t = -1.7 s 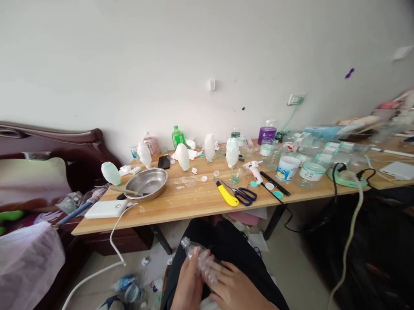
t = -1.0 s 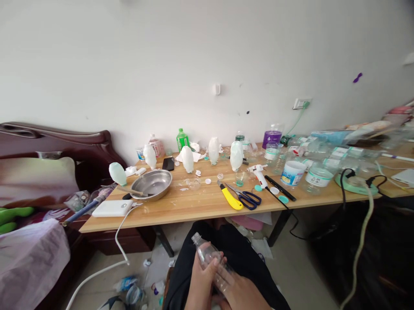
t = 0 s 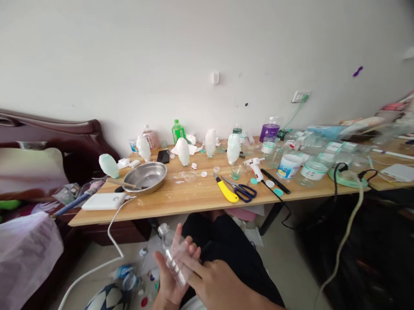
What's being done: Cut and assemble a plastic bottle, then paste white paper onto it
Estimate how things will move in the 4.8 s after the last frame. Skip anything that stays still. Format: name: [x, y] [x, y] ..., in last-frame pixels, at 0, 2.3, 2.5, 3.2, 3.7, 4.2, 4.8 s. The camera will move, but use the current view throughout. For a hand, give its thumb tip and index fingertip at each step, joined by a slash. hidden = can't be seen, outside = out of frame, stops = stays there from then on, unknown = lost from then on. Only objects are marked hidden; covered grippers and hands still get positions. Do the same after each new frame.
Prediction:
clear cut plastic bottle: [175, 252] [211, 264] [208, 255] [208, 252] [209, 254] [211, 227] [187, 207]
left hand: [158, 250]/[181, 226] [192, 267]/[212, 234] [192, 249]/[207, 233] [200, 238]/[208, 238] [202, 240]/[213, 247] [200, 232]/[207, 221] [188, 213]/[192, 200]

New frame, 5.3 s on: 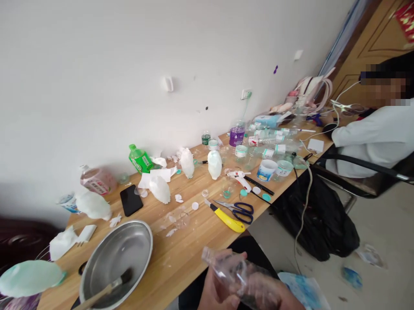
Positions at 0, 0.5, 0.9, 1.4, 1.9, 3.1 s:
clear cut plastic bottle: [238, 277] [241, 290] [260, 302] outside [211, 284] [206, 220]

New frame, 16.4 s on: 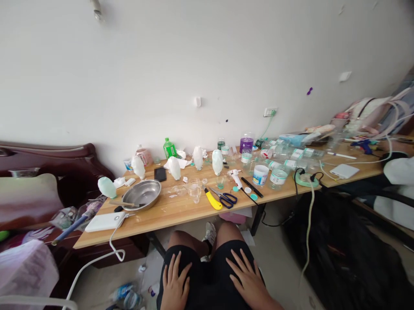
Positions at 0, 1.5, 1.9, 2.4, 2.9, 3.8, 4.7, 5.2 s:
clear cut plastic bottle: [195, 191] [192, 194] [195, 231] [201, 248] [198, 250] [198, 261] [183, 258] [173, 281]
cut bottle top with green cap: [220, 183] hidden [221, 223] [218, 247] [217, 249] [210, 261] hidden hidden
left hand: [188, 279]/[192, 265] [198, 195]/[188, 183] [192, 242]/[188, 212] [206, 271]/[205, 231] [201, 275]/[199, 236] [209, 287]/[205, 245] [167, 243]/[180, 228] [165, 261]/[175, 251]

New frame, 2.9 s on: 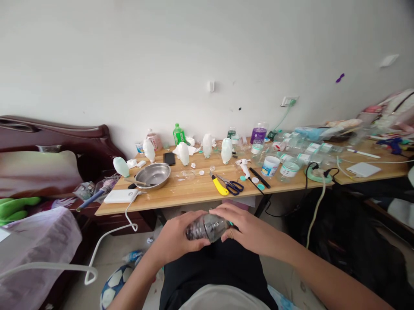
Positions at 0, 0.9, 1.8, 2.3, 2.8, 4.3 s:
clear cut plastic bottle: [204, 227] [203, 236] [189, 233] [178, 251] [181, 251] [195, 179]
cut bottle top with green cap: [224, 226] [217, 235] hidden hidden hidden hidden
left hand: [208, 245]/[207, 214] [215, 254]/[212, 222] [177, 217]/[188, 207] [172, 234]/[181, 228] [177, 233]/[185, 230] [203, 180]/[193, 169]
right hand: [223, 236]/[208, 215] [219, 243]/[203, 222] [213, 220]/[208, 217] [212, 252]/[206, 241] [199, 234]/[198, 229] [221, 167]/[223, 164]

